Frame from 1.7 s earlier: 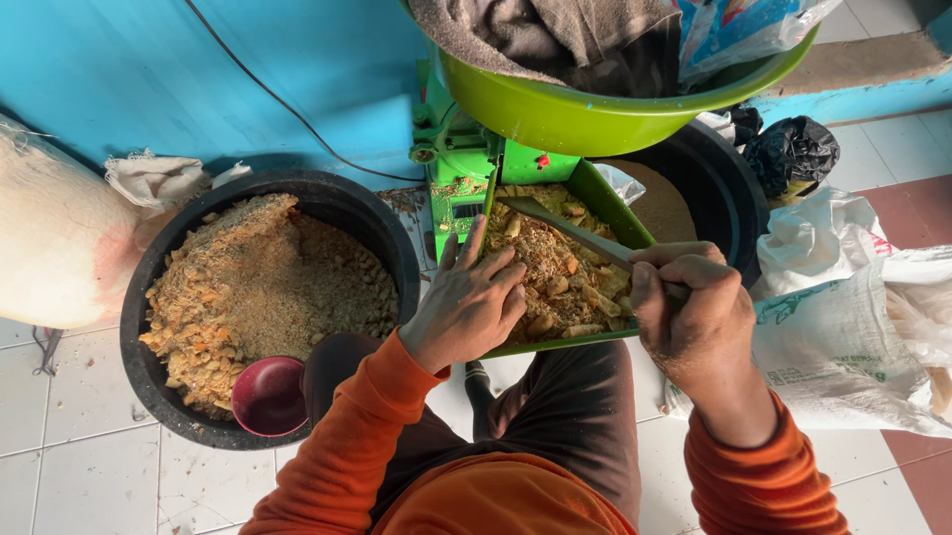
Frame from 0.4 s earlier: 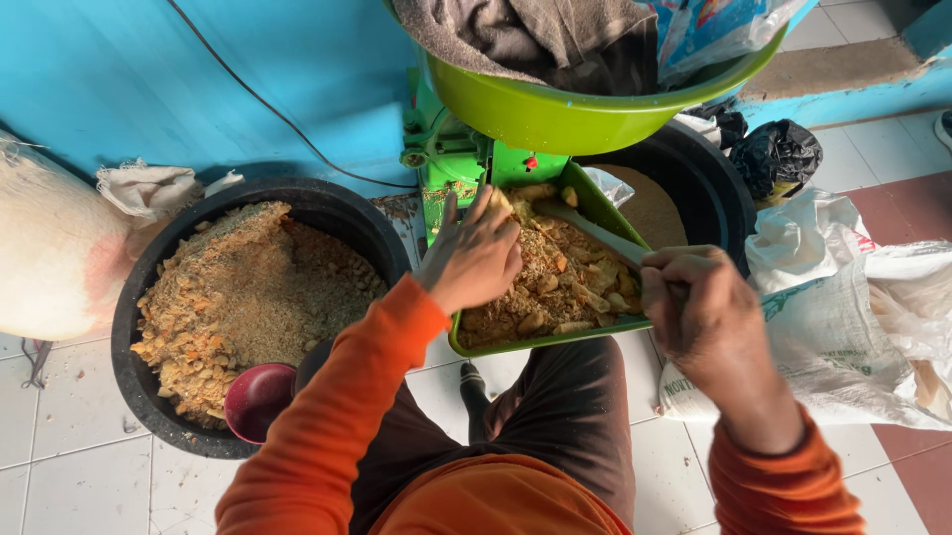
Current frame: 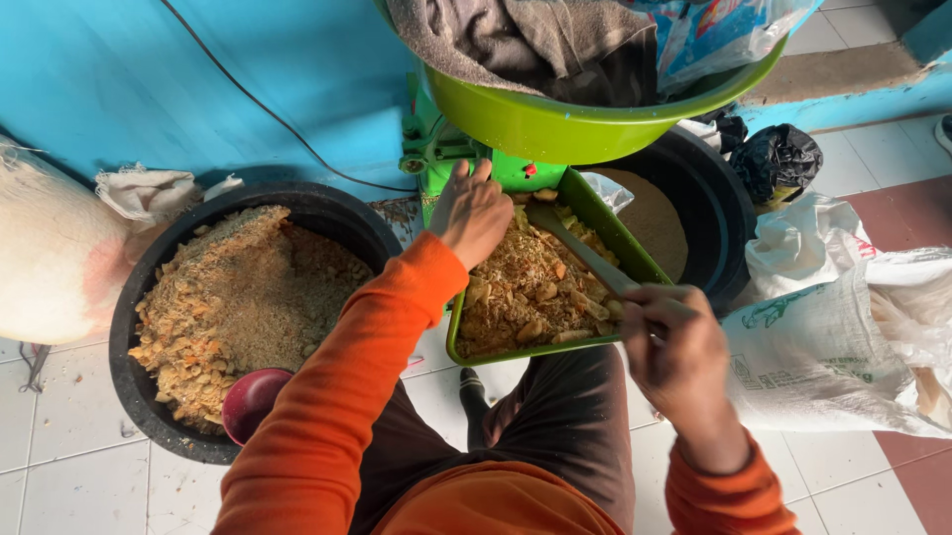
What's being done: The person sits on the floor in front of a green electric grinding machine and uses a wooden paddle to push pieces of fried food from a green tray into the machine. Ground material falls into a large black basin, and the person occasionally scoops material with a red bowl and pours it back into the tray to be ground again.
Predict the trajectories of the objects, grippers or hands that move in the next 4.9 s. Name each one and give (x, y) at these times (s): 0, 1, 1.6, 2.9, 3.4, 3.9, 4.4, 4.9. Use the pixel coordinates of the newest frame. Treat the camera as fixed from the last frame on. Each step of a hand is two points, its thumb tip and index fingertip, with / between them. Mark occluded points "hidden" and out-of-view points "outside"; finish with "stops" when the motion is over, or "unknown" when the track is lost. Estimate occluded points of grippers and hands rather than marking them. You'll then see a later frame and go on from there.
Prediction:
wooden paddle: (592, 260) (611, 257) (612, 261) (664, 254) (626, 254) (616, 248) (625, 261) (606, 255)
left hand: (487, 214)/(480, 226) (506, 193)/(518, 197) (514, 261)/(509, 258) (517, 287)/(514, 276) stops
right hand: (617, 299)/(644, 303) (652, 304)/(675, 301) (655, 305)/(681, 308) (757, 305)/(785, 298) (682, 299)/(708, 297) (663, 293)/(685, 290) (689, 307)/(707, 306) (658, 292)/(679, 291)

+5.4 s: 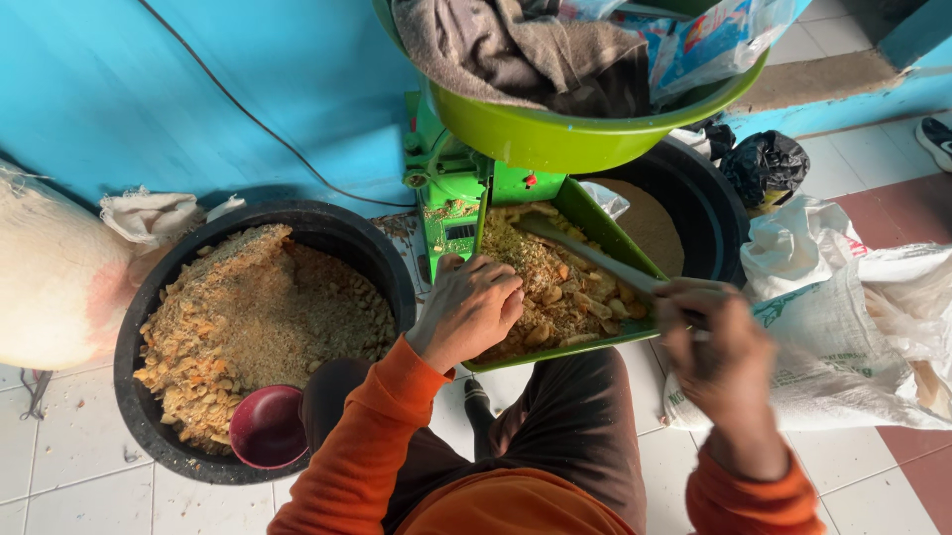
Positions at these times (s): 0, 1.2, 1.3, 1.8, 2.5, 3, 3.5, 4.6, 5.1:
wooden paddle: (601, 260) (585, 256) (594, 259) (614, 260) (577, 248) (610, 259) (572, 248) (606, 254) (615, 260)
right hand: (662, 299)/(680, 298) (629, 305)/(645, 297) (646, 308)/(663, 299) (675, 310)/(693, 303) (595, 300)/(605, 289) (654, 305)/(660, 296) (600, 301)/(603, 287) (657, 300)/(663, 290) (660, 307)/(668, 298)

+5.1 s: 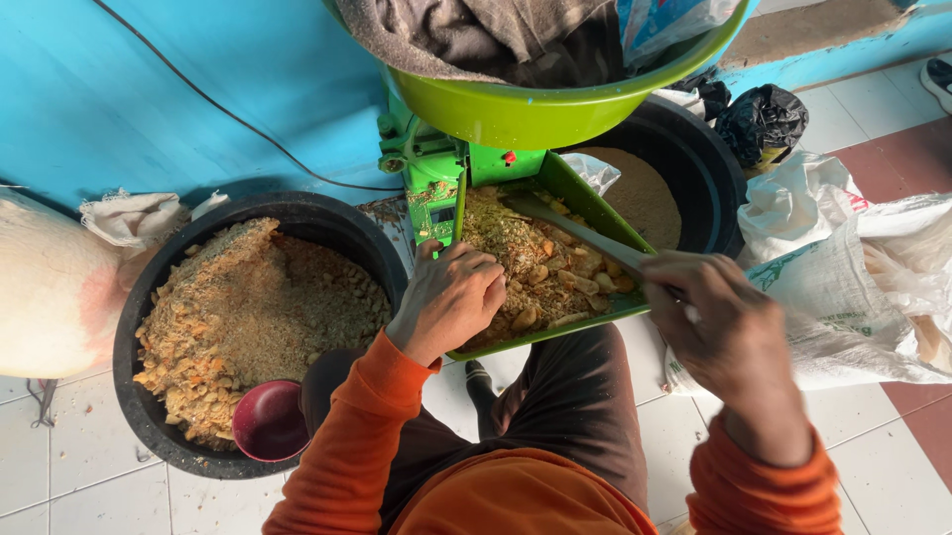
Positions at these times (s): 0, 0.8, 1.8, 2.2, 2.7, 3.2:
wooden paddle: (593, 239) (563, 228) (581, 231) (561, 222) (637, 238) (586, 238)
right hand: (643, 285)/(650, 276) (593, 267)/(590, 260) (611, 277)/(615, 265) (581, 263)/(580, 250) (718, 283)/(729, 265) (633, 287)/(633, 273)

